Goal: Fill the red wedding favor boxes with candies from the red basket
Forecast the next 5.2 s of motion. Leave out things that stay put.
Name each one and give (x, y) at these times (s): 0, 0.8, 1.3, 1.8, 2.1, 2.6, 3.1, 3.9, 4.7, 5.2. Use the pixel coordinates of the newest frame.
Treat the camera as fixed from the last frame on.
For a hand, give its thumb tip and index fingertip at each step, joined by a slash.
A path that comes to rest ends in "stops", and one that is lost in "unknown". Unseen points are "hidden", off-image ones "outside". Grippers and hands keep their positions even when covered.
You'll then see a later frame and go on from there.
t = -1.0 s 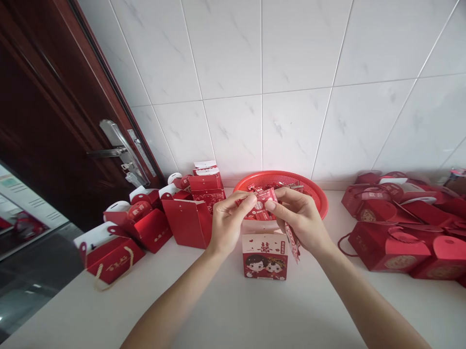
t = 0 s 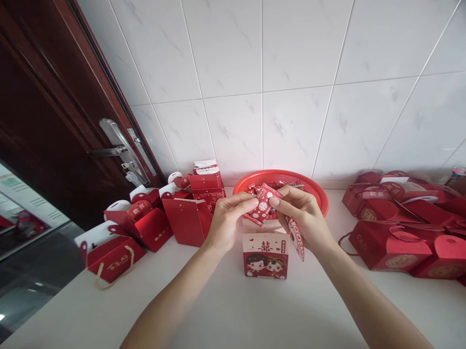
round cartoon wedding card: (297, 238) (297, 239) (303, 237) (310, 236) (307, 236) (334, 244) (317, 247) (302, 250) (302, 249) (293, 226)
red candy packet with white pattern: (263, 204) (263, 212) (265, 197) (269, 203) (266, 201) (273, 212) (267, 222) (260, 226) (261, 230) hidden
left hand: (259, 200)/(261, 204) (264, 204)/(267, 210) (258, 197)/(261, 194) (257, 196)/(257, 186) (259, 201)/(256, 186) (252, 224)/(259, 227) (256, 229)/(266, 226) (257, 246)/(267, 223) (257, 246)/(268, 219) (276, 241)/(280, 221)
right hand: (270, 197)/(276, 208) (270, 198)/(274, 206) (272, 197)/(269, 197) (283, 196)/(275, 189) (276, 198)/(274, 195) (288, 212)/(282, 211) (282, 216)/(275, 218) (273, 220)/(265, 227) (272, 221)/(270, 229) (287, 180)/(285, 201)

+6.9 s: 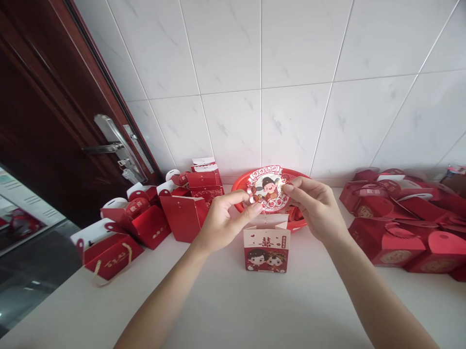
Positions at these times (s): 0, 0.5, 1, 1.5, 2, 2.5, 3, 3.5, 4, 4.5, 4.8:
round cartoon wedding card: (268, 189) (273, 200) (276, 198) (275, 200) (274, 200) (274, 200) (275, 201) (273, 201) (266, 205) stops
left hand: (261, 205)/(257, 215) (262, 208)/(259, 217) (261, 205)/(259, 215) (262, 203)/(258, 215) (266, 209)/(268, 213) (265, 210)/(267, 213) (265, 211)/(263, 217) (265, 210)/(256, 222) (267, 209)/(268, 206) (267, 207)/(265, 213) (264, 205)/(263, 210)
right hand: (283, 185)/(288, 199) (284, 185)/(290, 199) (285, 185)/(292, 200) (283, 185)/(292, 201) (281, 185)/(291, 200) (282, 185)/(291, 201) (281, 186)/(291, 201) (280, 186)/(290, 201) (271, 195)/(273, 206) (267, 200)/(276, 212) (263, 210)/(264, 210)

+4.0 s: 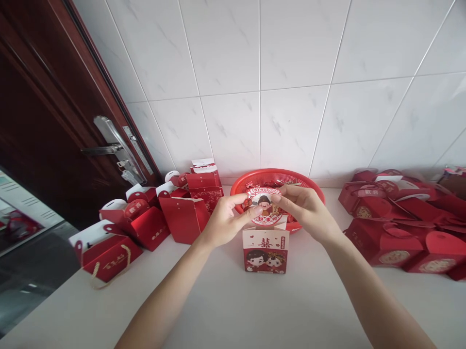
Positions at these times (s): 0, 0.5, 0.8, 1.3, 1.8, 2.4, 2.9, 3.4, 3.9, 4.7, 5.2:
round cartoon wedding card: (264, 207) (266, 207) (262, 207) (262, 210) (260, 206) (262, 204) (265, 204) (268, 209) (260, 225) (268, 215) (277, 204)
left hand: (266, 210)/(267, 207) (266, 208)/(264, 214) (262, 206)/(262, 211) (264, 205)/(263, 211) (260, 201)/(263, 201) (263, 205)/(266, 205) (266, 205)/(265, 211) (258, 223)/(260, 225) (258, 235)/(261, 217) (258, 233)/(256, 223) (258, 224)/(266, 215)
right hand: (269, 196)/(272, 207) (266, 201)/(274, 212) (261, 211)/(262, 211) (261, 216)/(268, 218) (262, 214)/(267, 215) (264, 212)/(263, 210) (268, 202)/(268, 206) (273, 207)/(278, 208) (271, 219)/(268, 224) (276, 203)/(272, 208) (283, 194)/(282, 197)

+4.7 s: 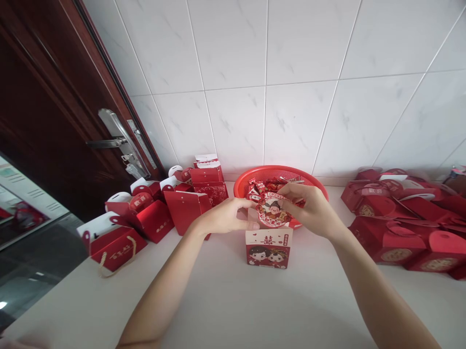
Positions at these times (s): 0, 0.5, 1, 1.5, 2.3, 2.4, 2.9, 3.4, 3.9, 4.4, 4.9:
wedding favor box with cartoon couple: (268, 245) (270, 243) (273, 242) (259, 230) (257, 235) (257, 239) (264, 251) (265, 247) (273, 247) (273, 250) (271, 241)
round cartoon wedding card: (272, 209) (282, 199) (290, 193) (246, 278) (240, 286) stops
red candy packet with white pattern: hidden hidden hidden hidden hidden (258, 243) (263, 246) (264, 245) (270, 245) hidden hidden
red candy packet: hidden hidden hidden hidden hidden hidden (257, 187) (263, 171) (310, 198) (282, 230) (274, 236)
left hand: (262, 228)/(260, 218) (262, 219)/(269, 210) (262, 220)/(268, 220) (257, 212)/(258, 213) (247, 235)/(257, 216) (247, 246)/(261, 223) (254, 261)/(268, 248) (268, 262)/(280, 239) (264, 263)/(274, 241) (266, 261)/(281, 235) (266, 242)/(277, 218)
right hand: (280, 199)/(276, 203) (288, 190)/(287, 193) (296, 185)/(298, 188) (255, 260)/(251, 269) (263, 189)/(265, 186) (260, 188)/(262, 185) (256, 189)/(259, 186) (253, 173)/(261, 172) (315, 207)/(310, 193) (293, 235)/(291, 219) (283, 228)/(267, 231)

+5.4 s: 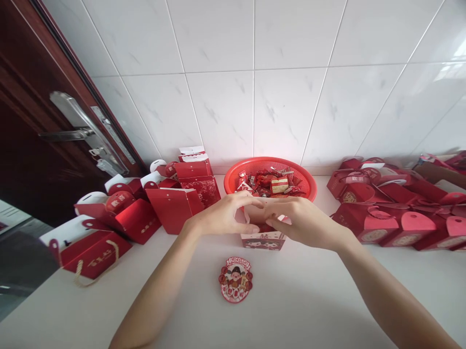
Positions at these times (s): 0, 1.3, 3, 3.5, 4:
wedding favor box with cartoon couple: (264, 236) (261, 232) (263, 230) (267, 232) (288, 244)
left hand: (258, 229)/(269, 207) (254, 204)/(258, 209) (256, 210)/(255, 211) (260, 211)/(258, 214) (278, 219)/(280, 223)
right hand: (273, 215)/(262, 225) (277, 211)/(276, 211) unknown

